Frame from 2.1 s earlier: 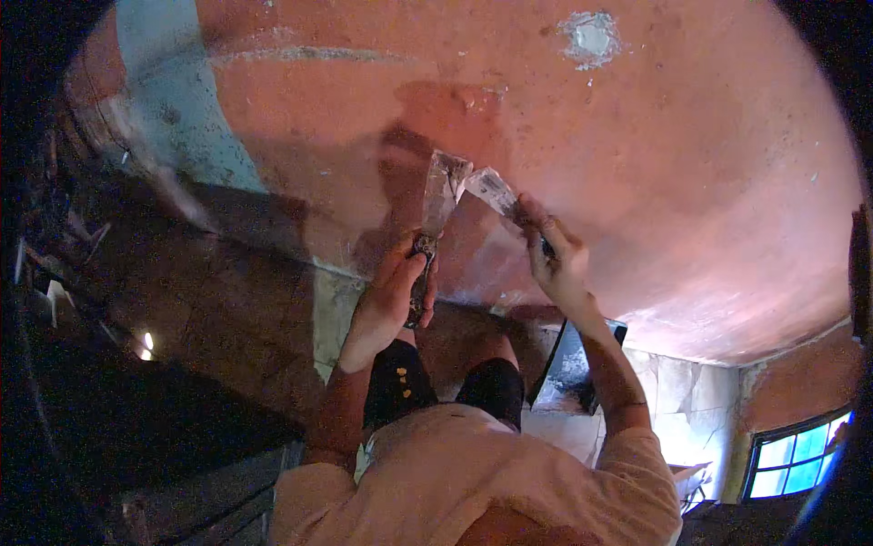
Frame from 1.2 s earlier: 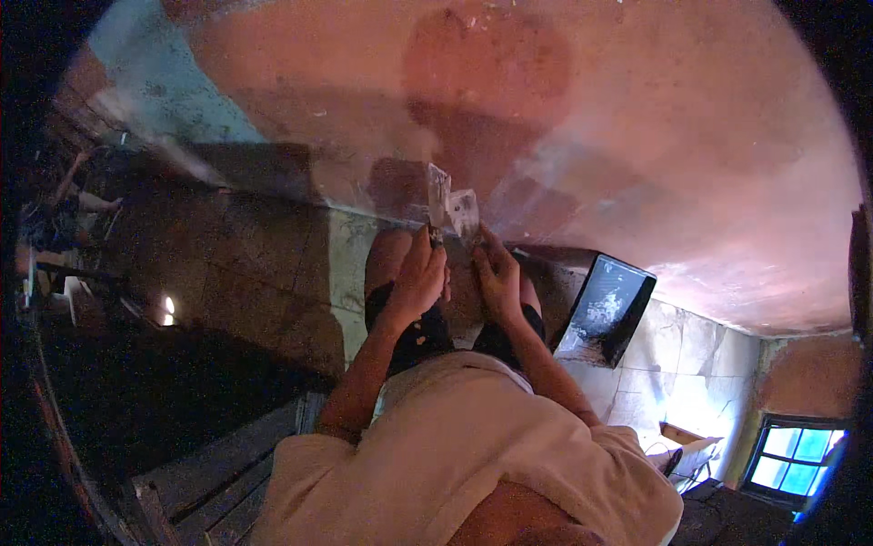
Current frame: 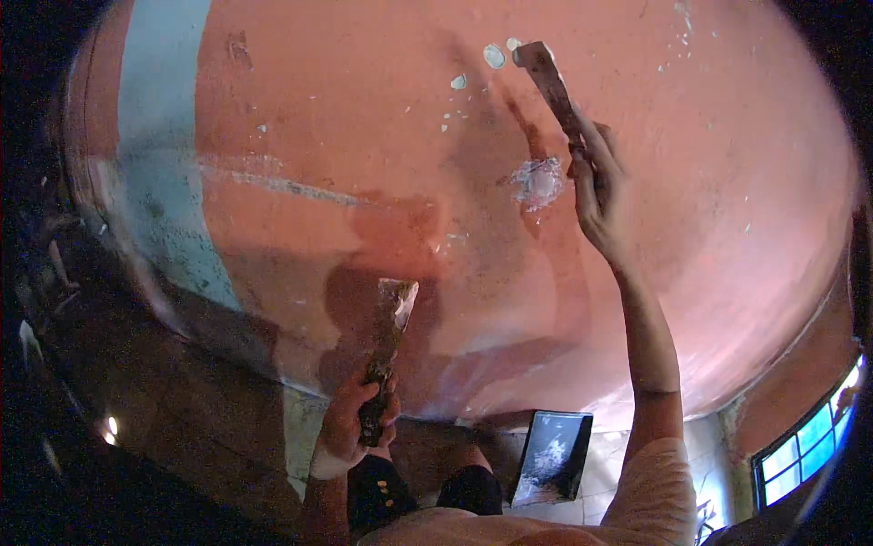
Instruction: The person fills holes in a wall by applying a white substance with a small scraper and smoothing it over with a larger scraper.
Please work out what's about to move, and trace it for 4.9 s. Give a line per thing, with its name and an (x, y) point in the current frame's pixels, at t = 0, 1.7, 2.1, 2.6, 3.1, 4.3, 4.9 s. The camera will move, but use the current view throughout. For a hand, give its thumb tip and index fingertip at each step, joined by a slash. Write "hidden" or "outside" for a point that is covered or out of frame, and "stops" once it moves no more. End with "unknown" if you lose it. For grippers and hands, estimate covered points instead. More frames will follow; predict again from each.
narrow rusty scraper with dark mottled handle: (383, 359) (397, 371) (393, 373) (398, 372) (402, 372) (403, 374) (405, 365)
wider putty-coated scraper with blue-black handle: (569, 120) (533, 94) (530, 98) (535, 91) (555, 90) (538, 95) (555, 90)
left hand: (373, 380)/(389, 371) (390, 389)/(404, 378) (387, 392)/(400, 375) (393, 390)/(406, 376) (394, 391)/(408, 379) (398, 391)/(408, 387) (399, 383)/(409, 382)
right hand: (580, 148)/(574, 105) (566, 133)/(533, 98) (551, 142)/(531, 105) (553, 130)/(532, 96) (561, 131)/(560, 87) (561, 134)/(547, 92) (570, 127)/(555, 89)

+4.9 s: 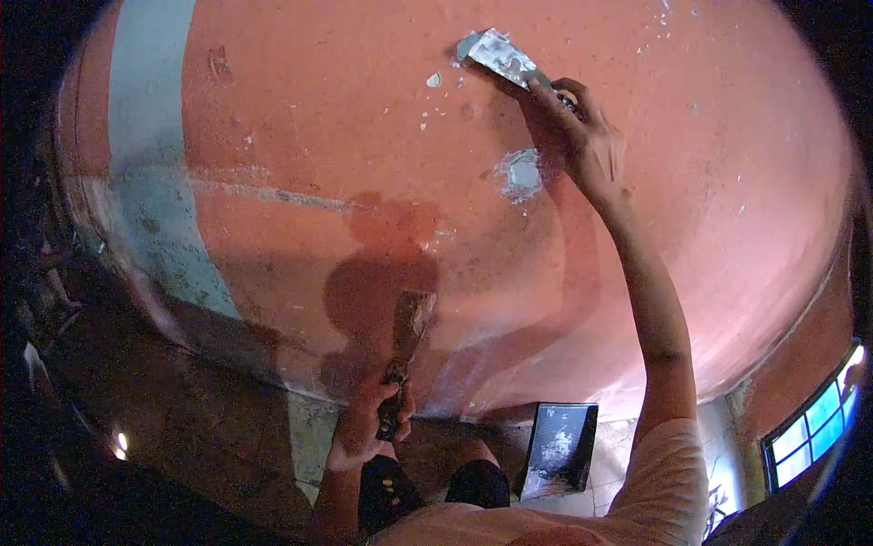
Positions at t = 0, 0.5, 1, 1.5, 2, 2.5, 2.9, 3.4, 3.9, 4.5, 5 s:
narrow rusty scraper with dark mottled handle: (401, 363) (405, 368) (396, 354) (397, 365) (400, 372) (410, 373) (414, 366) (412, 369) (417, 371) stops
wider putty-coated scraper with blue-black handle: (535, 81) (521, 98) (525, 175) (496, 308) (494, 336) (508, 329) (542, 105) (534, 80) (524, 100) (538, 76) (531, 73)
left hand: (395, 381)/(405, 379) (402, 384)/(414, 385) (388, 366)/(400, 370) (389, 377)/(403, 381) (395, 383)/(406, 389) (398, 386)/(414, 393) (404, 381)/(419, 382) (401, 386)/(417, 388) (406, 386)/(422, 391) stops
right hand: (553, 117)/(534, 79) (547, 130)/(527, 97) (535, 206)/(524, 180) (504, 312)/(491, 290) (506, 340)/(489, 321) (522, 322)/(500, 310) (570, 143)/(551, 105) (556, 120)/(529, 83) (552, 134)/(522, 99) (555, 121)/(537, 81) (552, 114)/(533, 75)

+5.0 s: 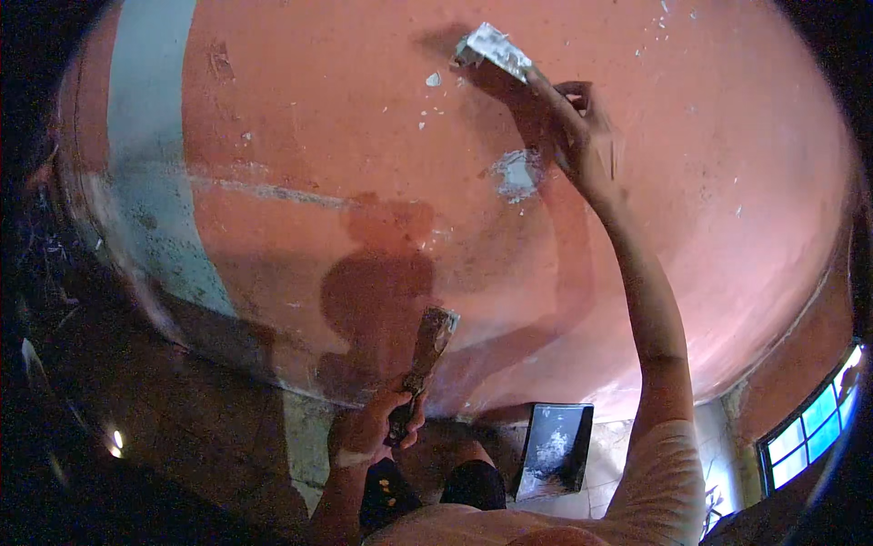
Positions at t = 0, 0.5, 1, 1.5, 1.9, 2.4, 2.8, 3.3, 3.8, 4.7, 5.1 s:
wider putty-coated scraper with blue-black handle: (531, 75) (533, 80) (538, 81) (530, 80) (530, 80) (535, 82) (531, 79) (537, 52) (556, 94) (539, 70) (558, 80)
right hand: (551, 117)/(532, 78) (554, 117)/(541, 77) (555, 116)/(545, 75) (552, 112)/(529, 81) (546, 115)/(526, 82) (571, 116)/(530, 79) (562, 114)/(527, 78) (567, 89)/(525, 49) (585, 126)/(553, 90) (568, 104)/(535, 72) (586, 116)/(550, 78)

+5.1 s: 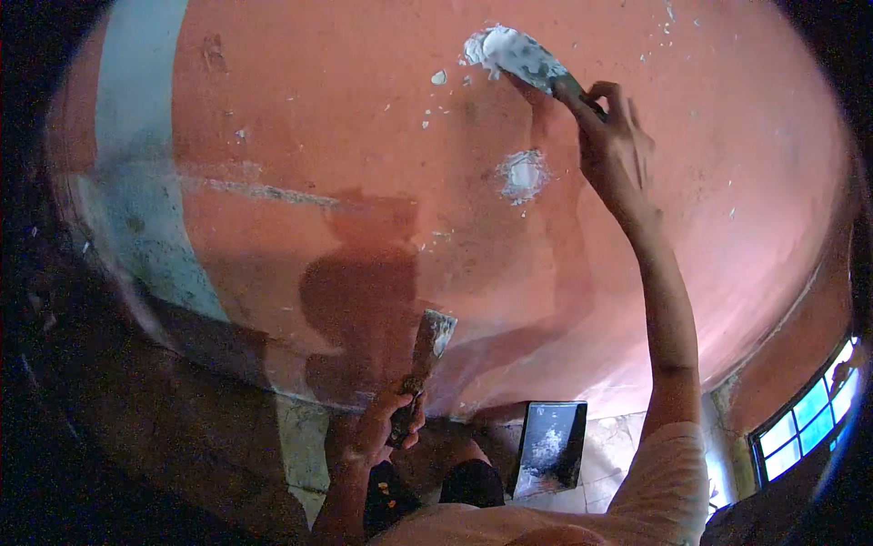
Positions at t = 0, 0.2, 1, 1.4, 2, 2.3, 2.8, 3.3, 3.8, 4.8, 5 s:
wider putty-coated scraper with blue-black handle: (563, 83) (542, 71) (572, 52) (588, 91) (545, 80) (538, 80) (562, 97) (553, 84) (558, 58) (589, 102) (531, 92)
right hand: (590, 120)/(557, 81) (582, 103)/(544, 69) (604, 77)/(564, 46) (619, 110)/(580, 74) (572, 114)/(547, 77) (556, 121)/(534, 80) (585, 132)/(553, 93) (581, 121)/(556, 81) (581, 82)/(543, 52) (617, 129)/(596, 109) (557, 123)/(542, 102)

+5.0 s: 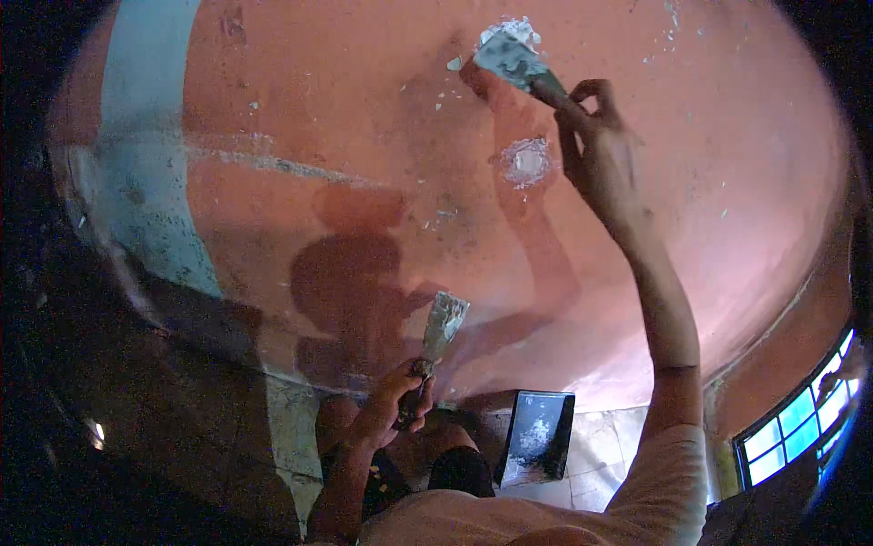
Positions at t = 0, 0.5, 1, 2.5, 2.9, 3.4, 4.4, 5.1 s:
narrow rusty scraper with dark mottled handle: (427, 360) (421, 364) (422, 360) (431, 358) (425, 360) (426, 360) (410, 360) (359, 351)
wider putty-coated scraper with blue-black handle: (544, 85) (523, 89) (544, 89) (565, 42) (556, 61) (534, 60) (603, 92) (402, 334)
left hand: (416, 376)/(427, 376) (416, 377)/(425, 380) (416, 376)/(425, 379) (423, 373)/(434, 374) (418, 374)/(429, 373) (419, 375)/(428, 376) (405, 376)/(417, 380) (373, 359)/(370, 352)
right hand: (567, 115)/(554, 95) (545, 128)/(521, 85) (564, 124)/(540, 89) (603, 56)/(565, 38) (587, 81)/(556, 60) (565, 88)/(534, 59) (622, 124)/(614, 86) (425, 328)/(434, 309)

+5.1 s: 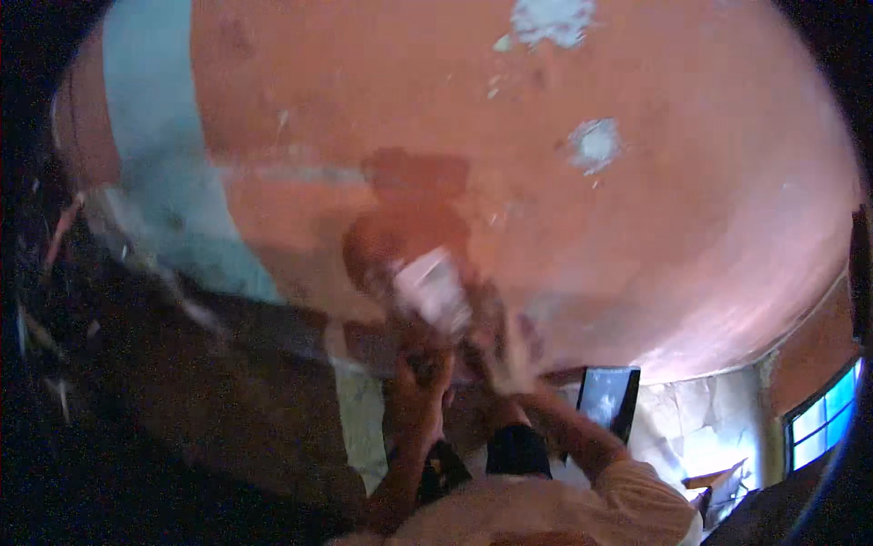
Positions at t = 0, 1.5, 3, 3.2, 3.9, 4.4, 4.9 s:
narrow rusty scraper with dark mottled handle: (421, 347) (413, 335) (428, 337) (434, 336) (435, 345) stops
wider putty-coated scraper with blue-black handle: (464, 325) (630, 80) (638, 54) (589, 54) (598, 66) (589, 38) (606, 51)
left hand: (436, 355)/(432, 346) (429, 352)/(431, 338) (446, 351)/(445, 332) (451, 349)/(449, 329) (454, 361)/(452, 343) stops
right hand: (486, 318)/(494, 296) (647, 110)/(636, 79) (639, 75)/(638, 43) (614, 82)/(610, 48) (613, 99)/(598, 56) (599, 83)/(583, 33) (616, 88)/(603, 46)

